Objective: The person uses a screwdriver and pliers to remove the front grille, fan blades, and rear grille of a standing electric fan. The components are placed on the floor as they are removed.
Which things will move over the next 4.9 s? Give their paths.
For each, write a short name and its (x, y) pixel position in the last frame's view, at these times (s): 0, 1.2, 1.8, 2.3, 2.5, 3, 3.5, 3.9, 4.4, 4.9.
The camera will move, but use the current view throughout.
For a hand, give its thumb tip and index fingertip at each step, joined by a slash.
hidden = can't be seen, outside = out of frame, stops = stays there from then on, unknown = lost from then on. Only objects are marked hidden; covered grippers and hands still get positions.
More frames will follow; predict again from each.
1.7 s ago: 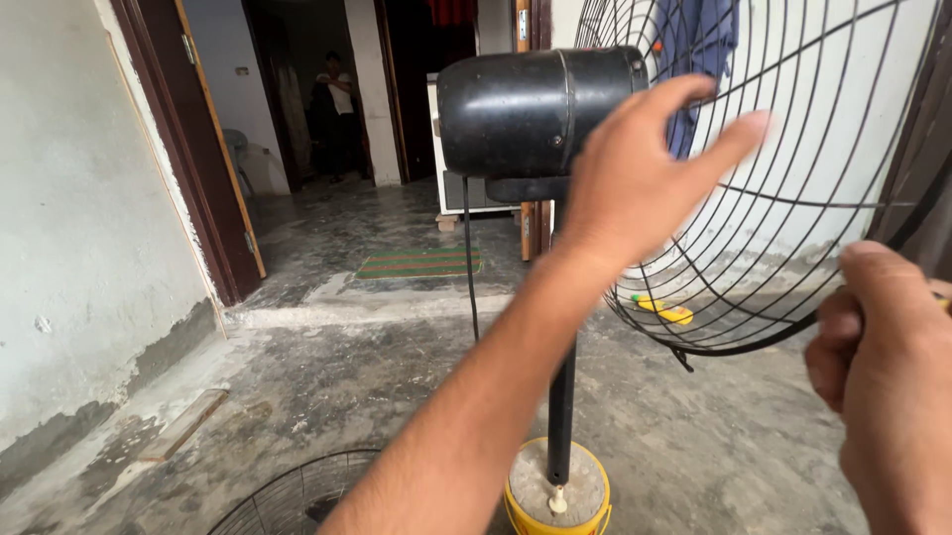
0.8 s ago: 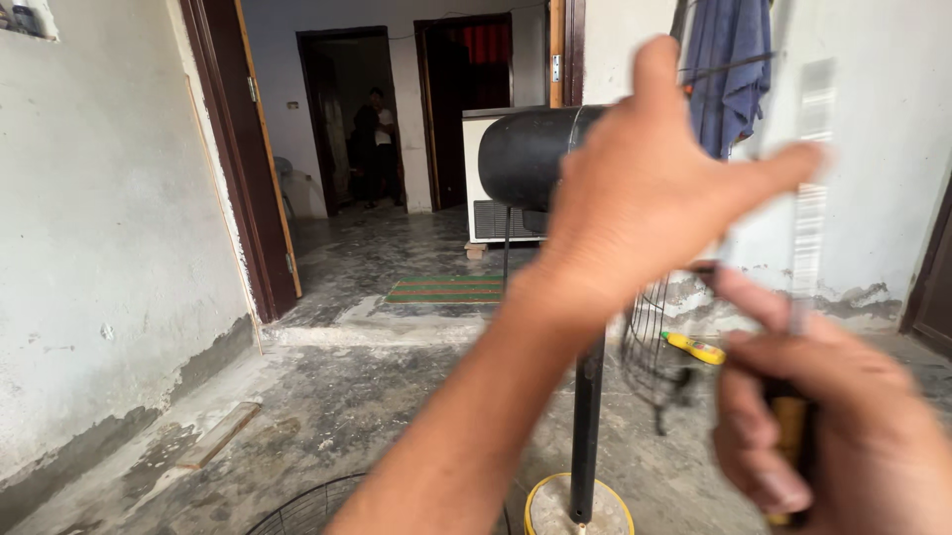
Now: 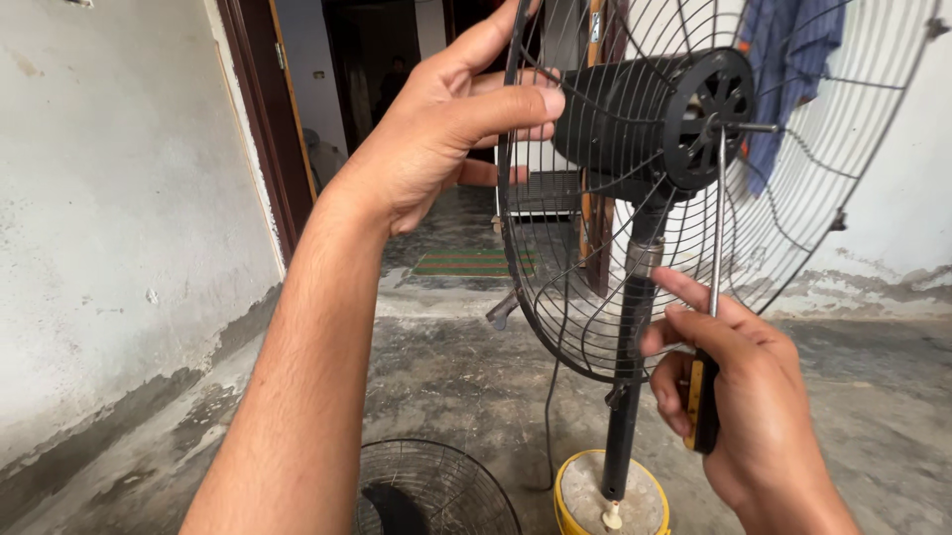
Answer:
black and yellow screwdriver: (711, 315) (542, 206) (491, 244) (439, 465) outside outside outside outside outside outside
black three-blade fan propeller: (390, 510) (390, 510) (390, 510) (390, 510) (390, 510) (390, 510) outside outside outside outside
standing fan with motor and rear wire grille: (699, 122) (643, 128) (581, 365) stops
left hand: (554, 111)/outside (395, 129)/(425, 145) (498, 213)/(497, 176) (436, 472)/(438, 463) outside outside outside outside outside outside
right hand: (682, 308)/(664, 278) (588, 216)/(590, 190) (534, 225)/(531, 211) (454, 434)/(455, 428) (439, 531)/(441, 531) outside outside outside outside outside

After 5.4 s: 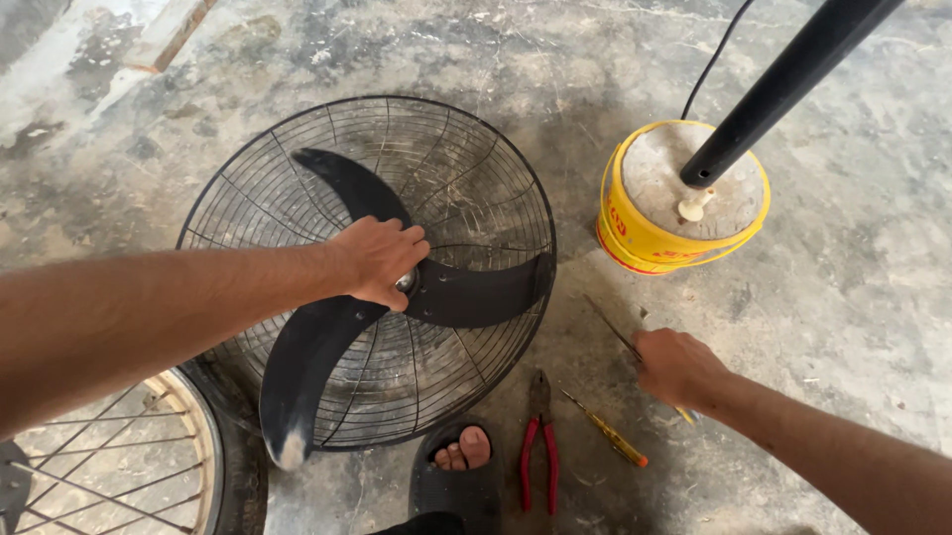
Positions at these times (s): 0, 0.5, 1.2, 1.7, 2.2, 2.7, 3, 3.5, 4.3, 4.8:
black and yellow screwdriver: (637, 355) (640, 314) (656, 349) (656, 349) (656, 349) (656, 349) (656, 349) hidden hidden hidden
black three-blade fan propeller: (400, 278) (402, 287) (421, 261) (461, 244) hidden hidden hidden hidden hidden hidden
left hand: (398, 302)/(407, 252) (393, 317)/(407, 276) (402, 294)/(417, 245) (406, 256)/(429, 208) (360, 205)/(404, 130) (353, 185)/(422, 61) (413, 181)/(464, 7) unknown
right hand: (651, 371)/(646, 358) (646, 322)/(648, 324) (671, 231)/(675, 228) (566, 282)/(570, 232) (465, 302)/(481, 172) (525, 238)/(534, 116) (617, 204)/(630, 25) unknown

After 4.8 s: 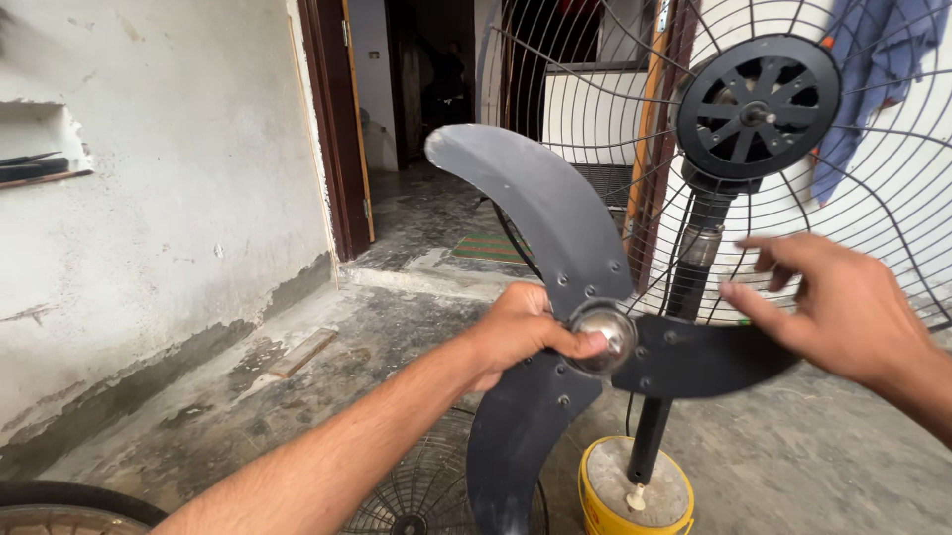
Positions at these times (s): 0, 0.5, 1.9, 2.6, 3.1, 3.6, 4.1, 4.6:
black three-blade fan propeller: (601, 339) (604, 353) (718, 167) (718, 163) (764, 149) (752, 149) (743, 153) (755, 145)
left hand: (602, 350)/(602, 326) (601, 362)/(602, 344) (709, 177)/(697, 170) (706, 163)/(694, 162) (748, 142)/(736, 135) (748, 136)/(731, 139) (736, 136)/(725, 142) (741, 117)/(738, 124)
right hand: (730, 300)/(751, 249) (701, 204)/(769, 135) (774, 117)/(789, 93) (758, 124)/(740, 134) (821, 110)/(832, 97) (790, 143)/(783, 138) (751, 163)/(768, 141) (765, 148)/(798, 125)

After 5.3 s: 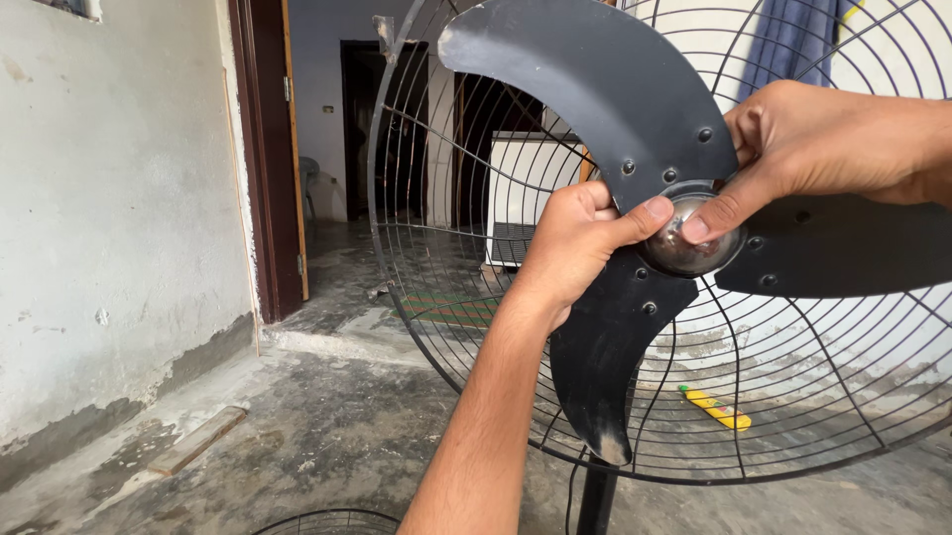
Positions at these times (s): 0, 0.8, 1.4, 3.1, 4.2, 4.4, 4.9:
black three-blade fan propeller: (690, 230) (696, 221) (700, 224) (751, 204) (706, 239) stops
left hand: (666, 205)/(664, 205) (679, 236)/(673, 226) (696, 221)/(658, 219) unknown
right hand: (698, 236)/(716, 206) (693, 233)/(694, 196) (728, 225)/(716, 198) (792, 207)/(817, 201) outside outside outside

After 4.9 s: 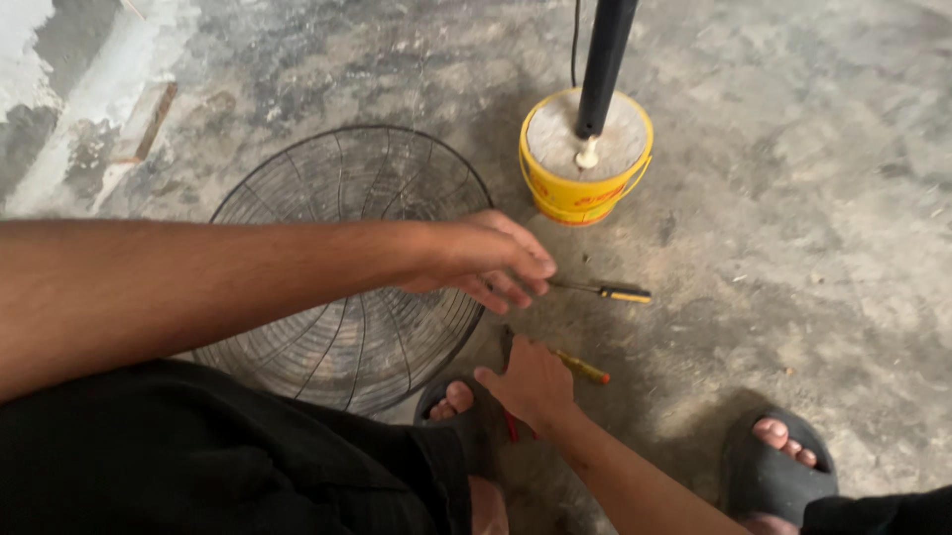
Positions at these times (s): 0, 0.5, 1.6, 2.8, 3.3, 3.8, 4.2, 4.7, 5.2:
red-handled pliers: (510, 383) (522, 382) (498, 197) hidden hidden hidden outside hidden hidden
left hand: (549, 270)/(549, 270) (589, 279)/(588, 287) (538, 138)/(535, 197) unknown
right hand: (481, 367)/(520, 342) (505, 393)/(535, 375) (488, 210)/(484, 186) outside outside unknown

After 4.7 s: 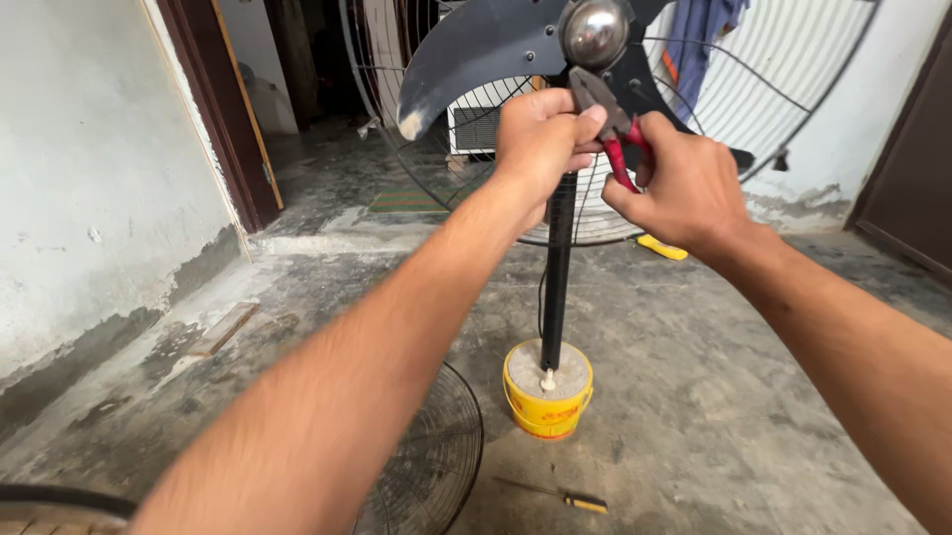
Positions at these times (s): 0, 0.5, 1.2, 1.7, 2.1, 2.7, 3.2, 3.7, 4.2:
red-handled pliers: (613, 129) outside hidden hidden hidden hidden hidden hidden outside
black three-blade fan propeller: (595, 33) (595, 33) (595, 33) (595, 33) (595, 33) (595, 33) (595, 33) (595, 33) (515, 49)
standing fan with motor and rear wire grille: (585, 37) (585, 37) (585, 37) (585, 37) (585, 37) (585, 37) (585, 37) (503, 73) (514, 62)
left hand: (598, 119)/(601, 124) outside unknown
right hand: (612, 190)/(638, 157) (702, 91)/(743, 27) unknown

